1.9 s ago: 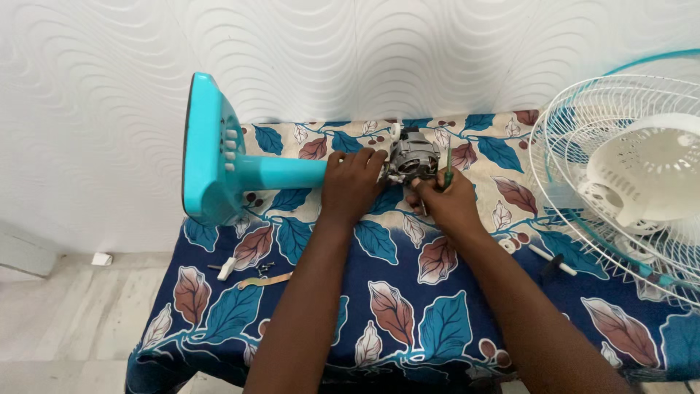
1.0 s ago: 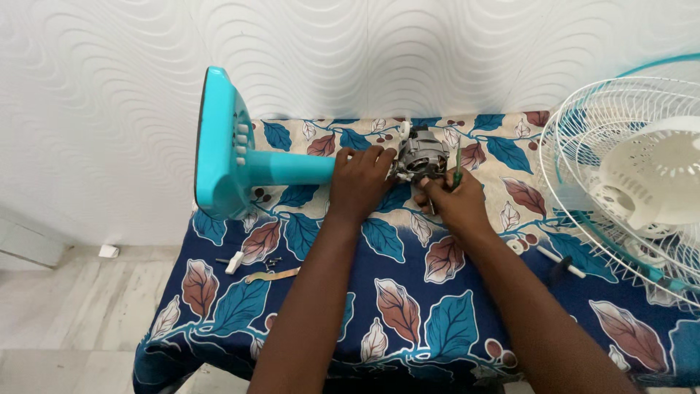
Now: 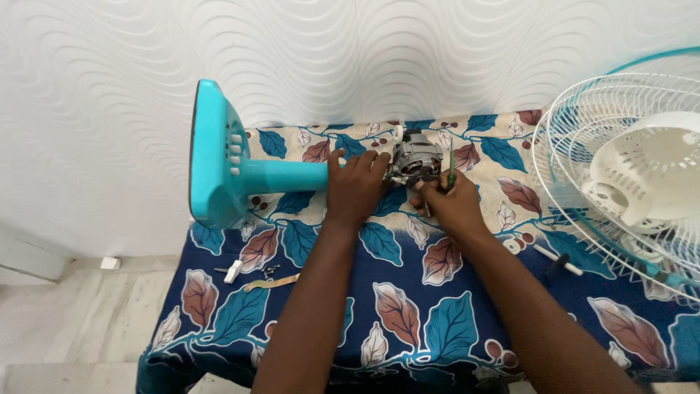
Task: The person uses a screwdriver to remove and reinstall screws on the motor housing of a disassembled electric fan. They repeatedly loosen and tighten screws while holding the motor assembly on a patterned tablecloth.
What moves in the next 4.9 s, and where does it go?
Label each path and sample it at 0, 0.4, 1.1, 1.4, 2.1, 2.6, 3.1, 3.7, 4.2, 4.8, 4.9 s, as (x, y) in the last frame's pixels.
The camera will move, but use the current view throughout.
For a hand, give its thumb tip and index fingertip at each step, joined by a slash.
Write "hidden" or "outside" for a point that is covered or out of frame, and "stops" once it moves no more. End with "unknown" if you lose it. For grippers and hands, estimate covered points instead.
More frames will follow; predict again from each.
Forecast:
turquoise fan base and stand: (244, 172) (242, 170) (242, 169) (244, 169) (245, 168) (245, 170) (242, 170) (249, 157) stops
fan motor with black gearbox: (417, 159) (416, 159) (416, 158) (417, 157) (417, 155) (425, 131) (437, 137) (446, 140) (453, 141) stops
green screwdriver: (451, 172) (450, 172) (450, 172) (456, 170) (460, 170) (460, 171) (464, 179) (472, 177) (472, 178) (475, 174) (475, 173)
left hand: (388, 176)/(386, 155) (387, 176)/(384, 153) (388, 177)/(384, 152) (392, 180)/(385, 153) (392, 178)/(384, 150) (394, 162)/(380, 135) (394, 160)/(386, 134) (399, 167)/(391, 137) (390, 167)/(380, 147) (389, 161)/(380, 148) (387, 159)/(378, 146)
right hand: (420, 184)/(426, 183) (420, 184)/(423, 181) (419, 185)/(423, 183) (420, 183)/(425, 182) (426, 181)/(446, 180) (425, 183)/(441, 182) (453, 175)/(449, 161) (473, 152)/(446, 147) (490, 147)/(456, 143) (481, 150)/(460, 140) (477, 154)/(461, 143)

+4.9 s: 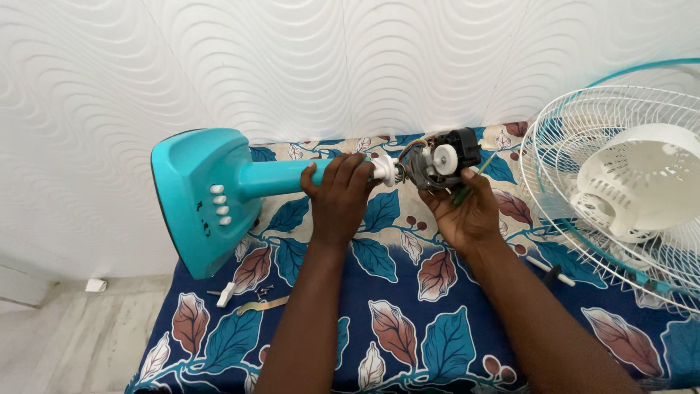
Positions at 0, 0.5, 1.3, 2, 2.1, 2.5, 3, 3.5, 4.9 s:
turquoise fan base and stand: (240, 184) (243, 177) (258, 194) stops
fan motor with black gearbox: (440, 162) (432, 175) (415, 190) (412, 184) stops
green screwdriver: (465, 190) (466, 183) (455, 182) (444, 182) (443, 182) (441, 184) (446, 188) (443, 188) (433, 184)
left hand: (378, 178)/(368, 166) (370, 186)/(370, 163) (421, 229)/(393, 164) (415, 223)/(384, 161) (415, 224)/(384, 161) (415, 224)/(384, 160) (416, 225)/(384, 161) (412, 221)/(389, 161) (407, 222)/(393, 161)
right hand: (467, 172)/(450, 161) (457, 186)/(433, 162) (430, 179)/(437, 180) (447, 188)/(443, 196) (452, 191)/(440, 197) (450, 194)/(441, 195) (447, 192)/(449, 190) (440, 192)/(445, 183) (434, 194)/(435, 180)

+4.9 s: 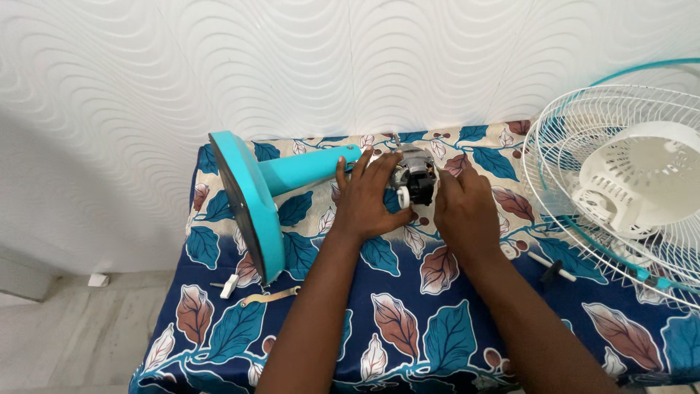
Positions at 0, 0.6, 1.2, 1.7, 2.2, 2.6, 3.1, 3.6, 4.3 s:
green screwdriver: (440, 177) (449, 182) (445, 180) (447, 183) (440, 172) (439, 174) (443, 178) (445, 173) (448, 166)
left hand: (412, 216)/(399, 154) (413, 213)/(391, 151) (414, 212)/(396, 155) (426, 209)/(405, 146) (428, 210)/(407, 148) (427, 209)/(407, 149) (428, 209)/(409, 151) (429, 209)/(410, 151) (428, 202)/(392, 143)
right hand: (440, 187)/(441, 173) (445, 181)/(450, 179) (450, 181)/(445, 182) (447, 175)/(435, 180) (446, 183)/(453, 185) (443, 178)/(449, 184) (446, 170)/(437, 178) (435, 192)/(447, 182) (450, 176)/(448, 167)

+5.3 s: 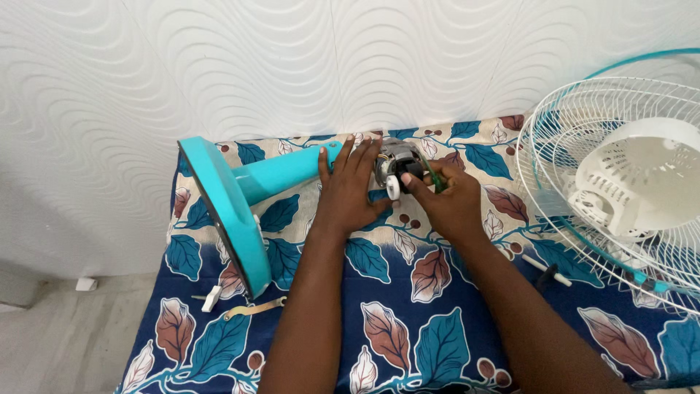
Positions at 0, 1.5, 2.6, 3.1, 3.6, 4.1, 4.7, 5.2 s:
turquoise fan base and stand: (238, 196) (218, 205) (221, 209) stops
green screwdriver: (433, 176) (456, 174) (458, 181) (433, 200) stops
left hand: (390, 207)/(378, 141) (404, 192)/(376, 142) (407, 192)/(381, 140) (405, 195)/(385, 142) (405, 194)/(387, 143) (403, 195)/(389, 145) stops
right hand: (406, 180)/(414, 170) (428, 173)/(443, 172) (461, 188)/(462, 182) (438, 202)/(442, 201) (438, 202)/(441, 210) stops

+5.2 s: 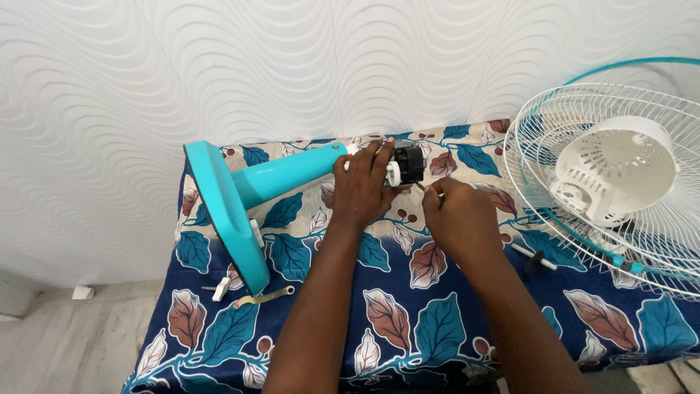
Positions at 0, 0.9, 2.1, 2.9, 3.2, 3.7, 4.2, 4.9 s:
green screwdriver: (428, 192) (424, 197) (423, 201) stops
right hand: (429, 189)/(433, 196) (430, 198)/(434, 212) (433, 223)/(436, 219) (427, 211)/(414, 217) (430, 226)/(437, 220) (422, 208)/(424, 221) (428, 205)/(425, 221) (427, 204)/(423, 222)

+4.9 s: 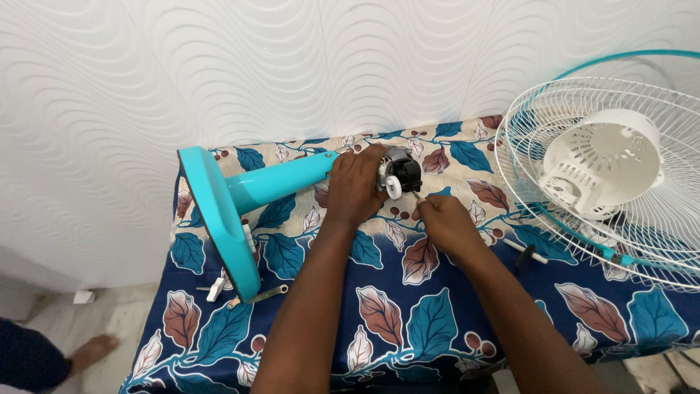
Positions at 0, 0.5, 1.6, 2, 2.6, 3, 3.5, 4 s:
green screwdriver: (419, 199) (420, 199) (419, 197) (421, 195) (425, 193) (427, 158) (434, 161) (436, 162)
left hand: (387, 189)/(385, 150) (387, 187)/(385, 149) (389, 188)/(384, 149) (388, 187)/(385, 149) (386, 189)/(384, 144) (391, 185)/(379, 143) (380, 190)/(375, 145) (325, 171)/(330, 149)
right hand: (420, 201)/(417, 219) (421, 202)/(417, 220) (421, 201)/(417, 216) (410, 216)/(424, 213) (424, 199)/(435, 217) (396, 170)/(425, 174) (404, 167)/(426, 175) (403, 172)/(424, 169)

